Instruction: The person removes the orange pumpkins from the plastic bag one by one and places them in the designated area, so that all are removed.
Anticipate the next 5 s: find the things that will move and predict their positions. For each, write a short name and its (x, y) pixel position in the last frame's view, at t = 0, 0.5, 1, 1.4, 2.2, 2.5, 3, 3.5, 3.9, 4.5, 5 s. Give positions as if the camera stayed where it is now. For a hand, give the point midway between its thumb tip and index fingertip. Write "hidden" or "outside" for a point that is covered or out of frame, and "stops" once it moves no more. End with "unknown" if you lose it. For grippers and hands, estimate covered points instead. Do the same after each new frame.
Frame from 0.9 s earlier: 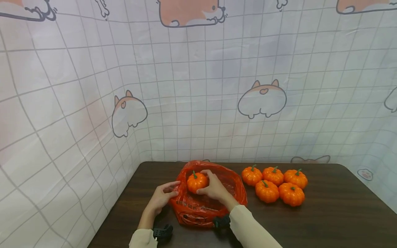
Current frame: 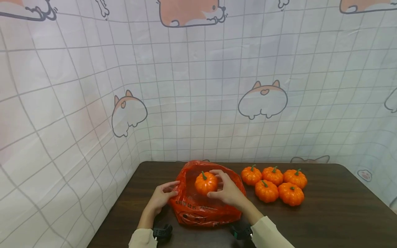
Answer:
small orange pumpkin: (206, 183) (216, 187) (229, 191) (236, 196) (255, 201) (260, 204) (269, 209) (277, 212) (279, 212) (282, 212) (283, 211)
right hand: (207, 181) (217, 184) (229, 185) (236, 191) (255, 195) (260, 199) (269, 203) (276, 205) (280, 206) (282, 207) (283, 207)

